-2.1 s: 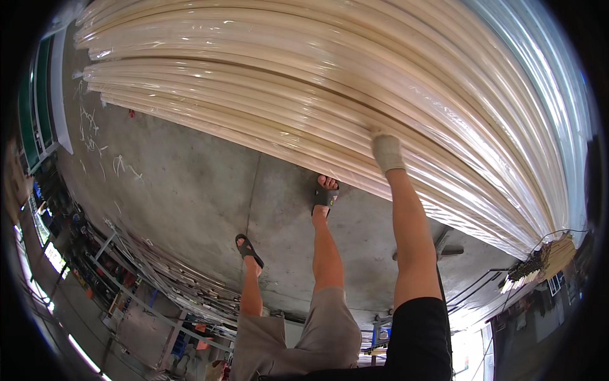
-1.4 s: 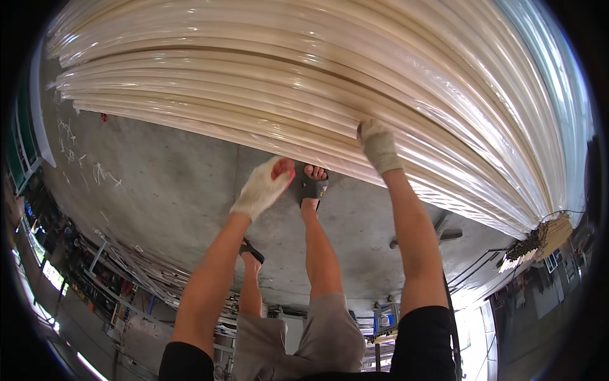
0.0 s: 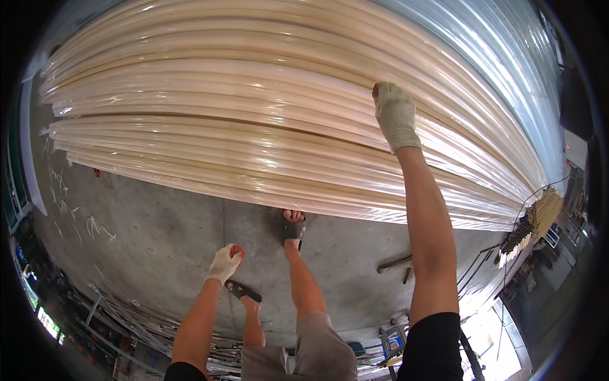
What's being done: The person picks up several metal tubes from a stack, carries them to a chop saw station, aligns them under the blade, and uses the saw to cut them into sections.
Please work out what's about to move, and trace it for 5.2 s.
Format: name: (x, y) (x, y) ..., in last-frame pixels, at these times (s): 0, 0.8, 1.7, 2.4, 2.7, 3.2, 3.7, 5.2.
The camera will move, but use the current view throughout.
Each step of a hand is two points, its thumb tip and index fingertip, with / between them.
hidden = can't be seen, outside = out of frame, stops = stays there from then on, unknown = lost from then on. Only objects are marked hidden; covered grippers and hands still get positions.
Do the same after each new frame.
bundle of three long cream metal tubes: hidden hidden hidden hidden hidden (346, 116) (304, 82) (163, 368)
left hand: (241, 252)/(241, 251) (281, 98)/(286, 101) (279, 85)/(285, 95) (279, 109)/(279, 119) (278, 122)/(280, 134) (275, 147)/(279, 156) (256, 90)/(265, 90) (154, 377)/(147, 347)
right hand: (378, 91)/(379, 88) (351, 129)/(355, 127) (344, 92)/(352, 74) (355, 91)/(356, 78) (360, 107)/(359, 93) (363, 128)/(361, 115) (337, 71)/(343, 54) outside/(256, 371)

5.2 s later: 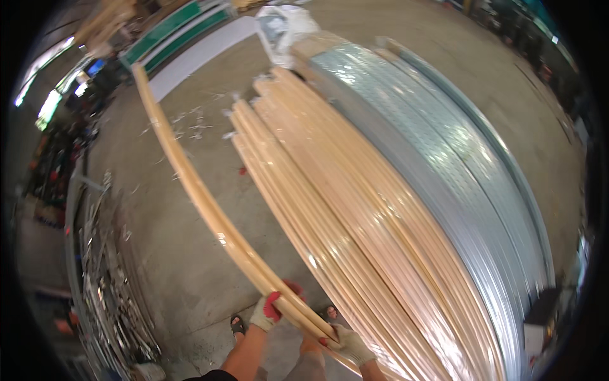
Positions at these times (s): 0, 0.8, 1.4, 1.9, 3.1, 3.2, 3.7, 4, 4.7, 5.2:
bundle of three long cream metal tubes: (281, 297) outside hidden (37, 276) hidden hidden (39, 289) (50, 295) (66, 313) (70, 321)
left hand: (279, 294)/(288, 283) (77, 300)/(85, 294) unknown
right hand: (326, 338)/(336, 328) outside outside (84, 322)/(92, 311) (44, 288)/(44, 275) (44, 279)/(45, 266) (49, 251)/(52, 243) (52, 253)/(56, 247) (56, 271)/(58, 268) (56, 265)/(58, 263)

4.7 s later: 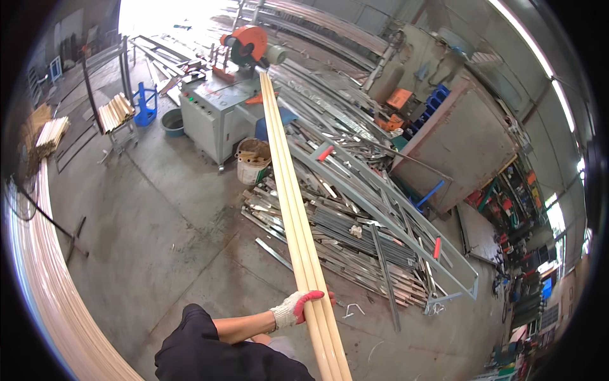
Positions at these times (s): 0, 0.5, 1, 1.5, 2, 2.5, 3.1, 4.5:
bundle of three long cream metal tubes: (304, 257) (299, 240) (319, 205) (318, 161) (327, 145) (332, 143) (337, 154) (351, 177)
left hand: (324, 293)/(327, 289) (319, 266)/(323, 262) (331, 214)/(331, 212) (323, 157)/(325, 157) (324, 136)/(326, 136) (318, 127)/(321, 130) (343, 150)/(330, 148) (356, 174)/(353, 163)
right hand: (354, 329)/(362, 324) (381, 313)/(385, 309) (413, 277)/(415, 276) (430, 258)/(434, 260) (433, 243)/(436, 244) (426, 219)/(423, 220) (416, 209)/(413, 210) (405, 212)/(399, 210)

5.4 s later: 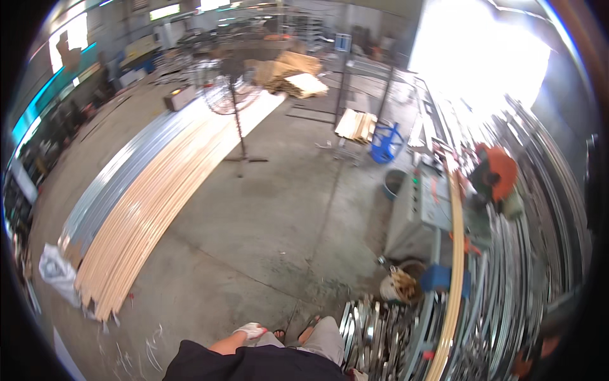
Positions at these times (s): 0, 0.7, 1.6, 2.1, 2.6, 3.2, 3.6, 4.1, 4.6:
left hand: (261, 330)/(258, 332) (296, 240)/(296, 244) (359, 145)/(357, 148) (372, 140)/(370, 142) (394, 134)/(392, 136) (438, 149)/(447, 150) (441, 155)/(448, 157) (442, 156)/(449, 158) (438, 152)/(447, 154)
right hand: (352, 365)/(348, 368) (385, 241)/(384, 244) (431, 190)/(428, 191) (447, 202)/(442, 200) (442, 183)/(439, 183) (403, 183)/(399, 188) (400, 189)/(397, 192) (401, 192)/(403, 196) (398, 185)/(394, 190)

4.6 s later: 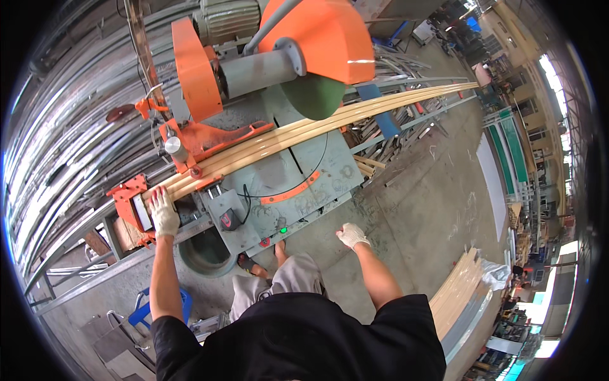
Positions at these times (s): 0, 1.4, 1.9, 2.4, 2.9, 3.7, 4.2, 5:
orange chop saw head with lever handle: (319, 48) (311, 44) (314, 108) (324, 135) (327, 135) (322, 134) (320, 134) (313, 129)
left hand: (170, 208)/(164, 187) (236, 334)/(237, 332) (233, 317)/(234, 314) (250, 332)/(251, 330) (254, 334)/(254, 332) (258, 345)/(260, 346) (256, 340)/(257, 341) (255, 332)/(257, 333)

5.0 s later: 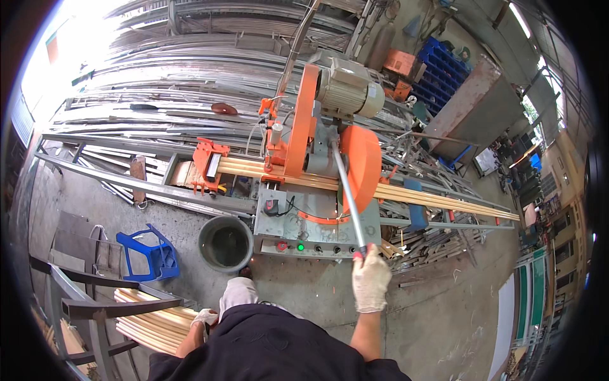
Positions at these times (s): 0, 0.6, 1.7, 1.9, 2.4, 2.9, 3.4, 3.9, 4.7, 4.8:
bunch of three short cream tube sections: hidden (281, 175) (281, 174) (279, 175) (263, 191) (223, 270) (252, 257) (232, 334) (166, 330) (165, 330)
orange chop saw head with lever handle: (360, 167) (379, 131) (372, 114) stops
left hand: (220, 315)/(221, 318) (241, 184)/(245, 170) (243, 184)/(251, 167) (244, 183)/(250, 170) (220, 208)/(222, 197) (227, 308)/(221, 309) (266, 261)/(265, 264) (260, 358)/(251, 361) (190, 337)/(183, 337) (191, 336)/(184, 335)
right hand: (361, 254)/(374, 248) (432, 59)/(444, 64) (317, 261)/(319, 269) (316, 262)/(314, 268) (322, 299)/(323, 303) (334, 279)/(334, 281) (360, 288)/(360, 289) (328, 263)/(328, 265) (314, 272)/(321, 270) (318, 275)/(326, 274)

